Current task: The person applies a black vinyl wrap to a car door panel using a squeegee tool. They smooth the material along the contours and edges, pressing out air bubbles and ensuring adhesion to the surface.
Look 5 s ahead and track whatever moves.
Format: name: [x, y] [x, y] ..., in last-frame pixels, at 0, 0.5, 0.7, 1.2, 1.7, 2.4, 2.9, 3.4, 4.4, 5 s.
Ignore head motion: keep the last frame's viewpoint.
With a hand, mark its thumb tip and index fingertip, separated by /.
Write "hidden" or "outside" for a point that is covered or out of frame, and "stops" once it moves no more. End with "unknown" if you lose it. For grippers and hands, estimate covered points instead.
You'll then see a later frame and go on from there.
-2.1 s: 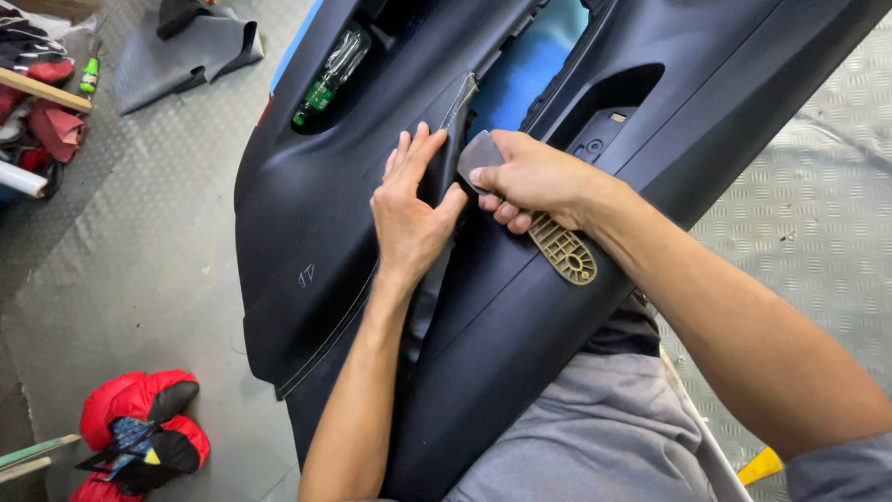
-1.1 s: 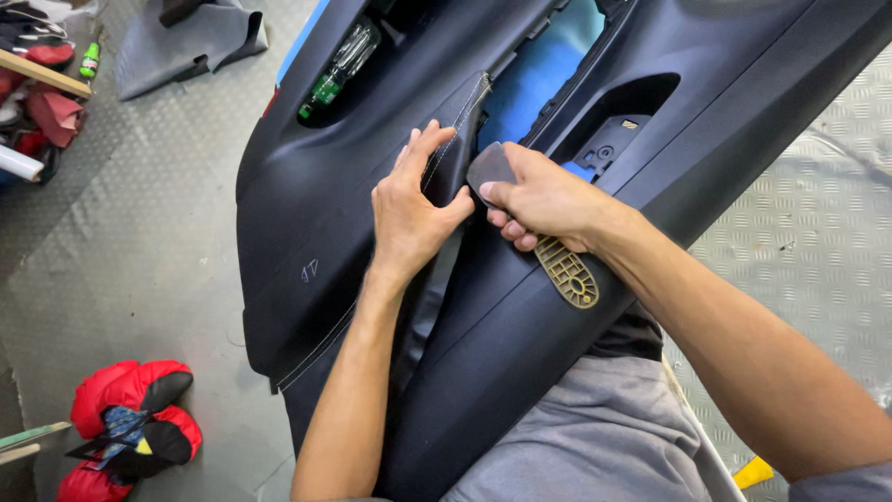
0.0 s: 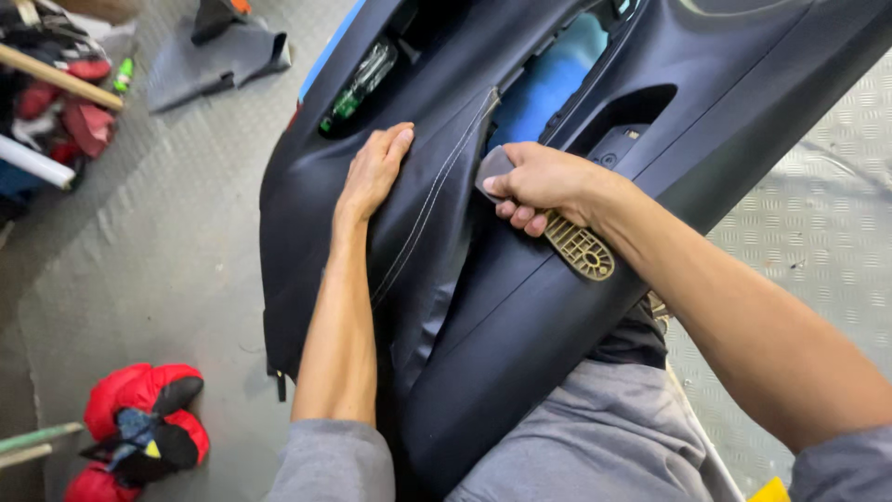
scraper with gray blade and tan handle: [541, 215] [539, 246] [535, 244] [534, 245] [547, 212] [541, 246] [540, 232] [538, 230] [539, 255] [538, 253]
black car door panel with stitched vinyl cover: [513, 188] [513, 191] [511, 190] [515, 188] [514, 175] [520, 181] [513, 175] [521, 171] [508, 176] [509, 179]
left hand: [405, 132]/[407, 125] [403, 137]/[398, 133] [405, 137]/[401, 133] [409, 134]/[405, 133] [407, 126]/[406, 125] [466, 265]/[465, 233] [451, 244]/[447, 237] [456, 246]/[448, 236] [458, 248]/[440, 214] [456, 246]/[437, 215]
right hand: [485, 184]/[486, 183] [497, 197]/[503, 192] [493, 202]/[503, 195] [489, 202]/[495, 196] [486, 189]/[487, 185] [504, 197]/[509, 187] [505, 188]/[506, 181] [504, 184]/[506, 178] [486, 219]/[487, 226] [484, 216]/[489, 213]

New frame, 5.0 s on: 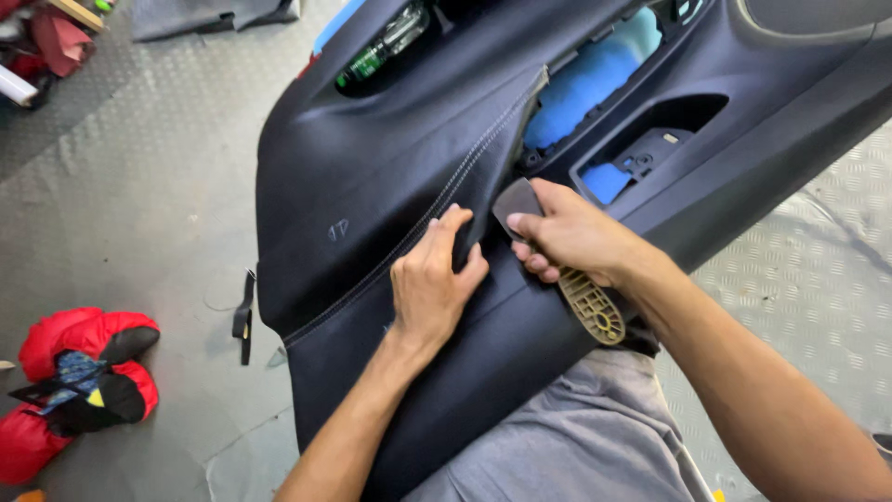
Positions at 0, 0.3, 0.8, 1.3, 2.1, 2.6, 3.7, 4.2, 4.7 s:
scraper with gray blade and tan handle: [560, 264] [561, 254] [563, 244] [546, 249] [559, 257] [560, 254] [570, 246] [568, 249] [560, 240]
left hand: [476, 244]/[463, 209] [496, 225]/[464, 175] [496, 214]/[471, 141] [497, 215]/[475, 146] [506, 203]/[470, 157] [505, 213]/[470, 157] [425, 90]/[414, 96] [444, 87]/[440, 86] [441, 85]/[437, 85]
right hand: [510, 217]/[515, 215] [525, 205]/[527, 199] [520, 199]/[518, 195] [505, 194]/[510, 192] [519, 204]/[521, 196] [519, 206]/[522, 199] [520, 201]/[527, 193] [517, 200]/[526, 194] [513, 194]/[520, 188]

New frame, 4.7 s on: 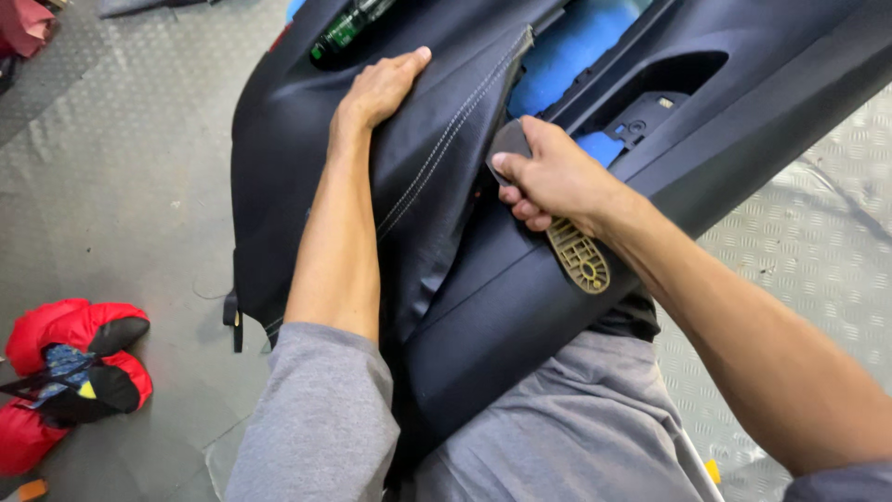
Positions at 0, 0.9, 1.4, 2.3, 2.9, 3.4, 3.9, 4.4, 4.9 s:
scraper with gray blade and tan handle: [548, 209] [549, 207] [549, 204] [552, 220] [543, 201] [547, 188] [540, 199] [539, 194] [542, 189]
right hand: [497, 162]/[505, 155] [505, 157]/[514, 153] [504, 151]/[509, 149] [504, 155]/[517, 146] [506, 142]/[517, 141] [501, 135]/[505, 130] [508, 134]/[520, 129] [507, 135]/[513, 128] [499, 132]/[510, 127]

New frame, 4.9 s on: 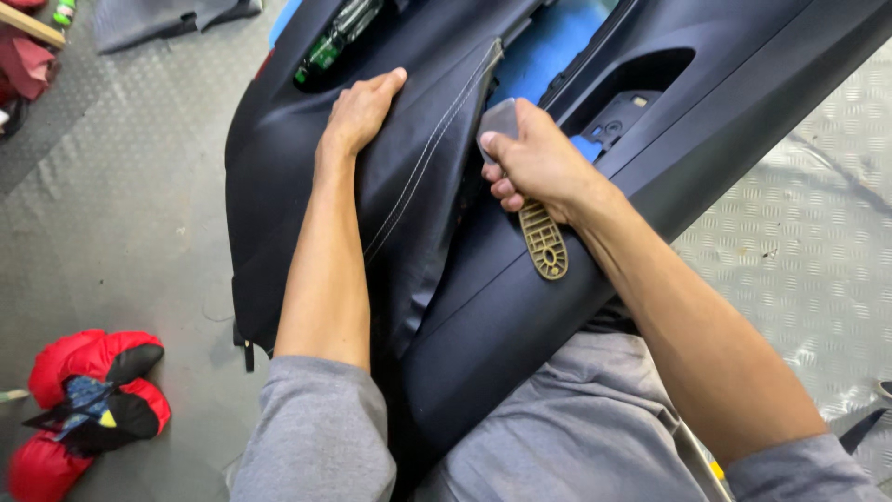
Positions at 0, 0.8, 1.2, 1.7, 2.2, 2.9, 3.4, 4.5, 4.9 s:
scraper with gray blade and tan handle: [525, 191] [532, 240] [531, 237] [523, 228] [515, 235] [516, 236] [521, 227] [513, 234] [517, 226]
left hand: [397, 72]/[395, 76] [465, 216]/[436, 160] [459, 215]/[436, 171] [458, 206]/[437, 164] stops
right hand: [479, 139]/[489, 133] [481, 195]/[492, 193] [479, 190]/[483, 190] [469, 182]/[474, 181] [472, 185]/[478, 181] stops

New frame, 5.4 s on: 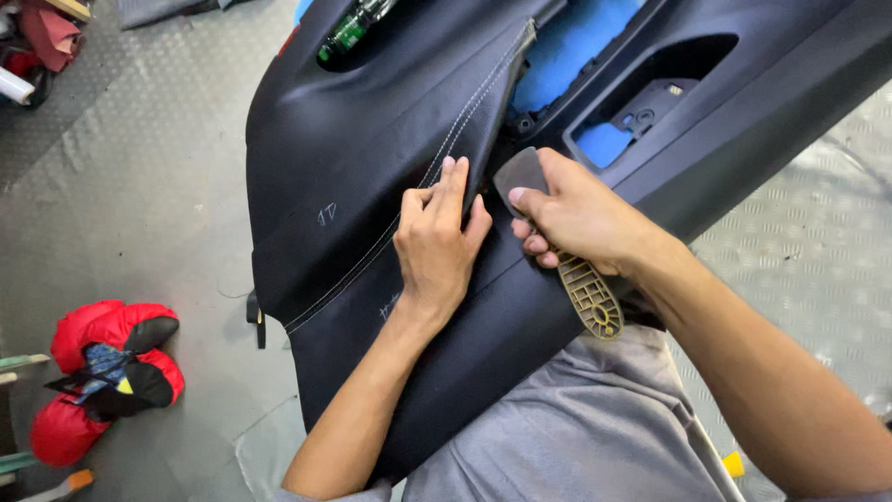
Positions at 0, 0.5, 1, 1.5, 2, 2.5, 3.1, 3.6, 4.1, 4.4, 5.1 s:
black car door panel with stitched vinyl cover: [534, 142] [534, 142] [534, 142] [534, 142] [534, 142] [534, 142] [562, 111] [554, 127] [547, 129] stops
left hand: [477, 208]/[461, 163] [481, 207]/[463, 161] [481, 208]/[461, 158] [480, 208]/[460, 155] [479, 210]/[457, 162] [479, 208]/[456, 159] [258, 175]/[282, 190] stops
right hand: [511, 198]/[517, 198] [500, 202]/[505, 205] [495, 196]/[504, 194] [497, 192]/[499, 189] [505, 204]/[507, 207] [499, 203]/[502, 204] [500, 204]/[505, 198] [494, 205]/[501, 204] [491, 211]/[498, 206] [489, 208]/[494, 204] [482, 204]/[495, 198]

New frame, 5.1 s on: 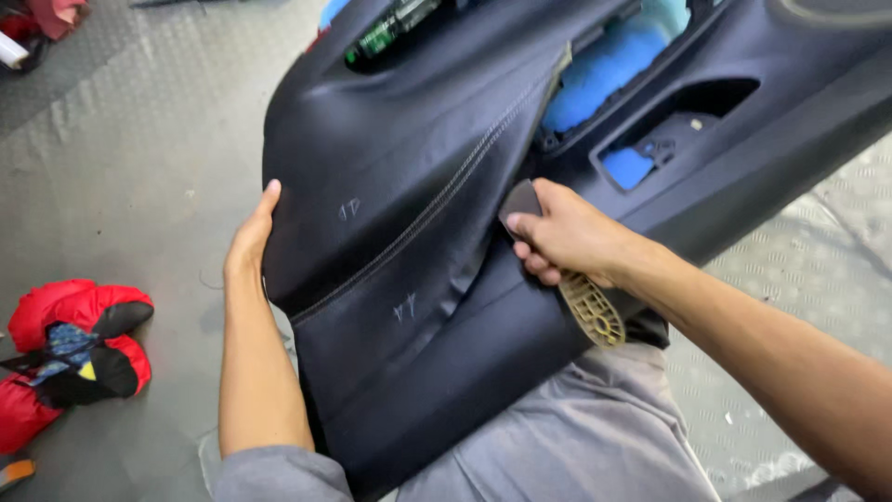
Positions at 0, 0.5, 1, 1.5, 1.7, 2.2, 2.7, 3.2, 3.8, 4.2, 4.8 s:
scraper with gray blade and tan handle: [563, 265] [581, 279] [573, 259] [571, 257] [572, 255] [575, 256] [550, 258] [571, 261] [574, 255] [574, 252] [568, 246]
left hand: [274, 179]/[291, 196] [276, 175]/[290, 197] [274, 179]/[290, 202] [274, 180]/[287, 203] [274, 180]/[286, 203] [278, 180]/[279, 207] [276, 177]/[289, 202] [273, 178]/[289, 200] [273, 182]/[280, 206] stops
right hand: [505, 216]/[518, 212] [526, 228]/[536, 226] [525, 216]/[530, 214] [522, 212]/[531, 209] [522, 213]/[531, 208] [521, 211]/[527, 206] [506, 200]/[521, 198] [527, 210]/[544, 207] [525, 205]/[531, 199] [526, 205]/[532, 199] [517, 197]/[527, 189]

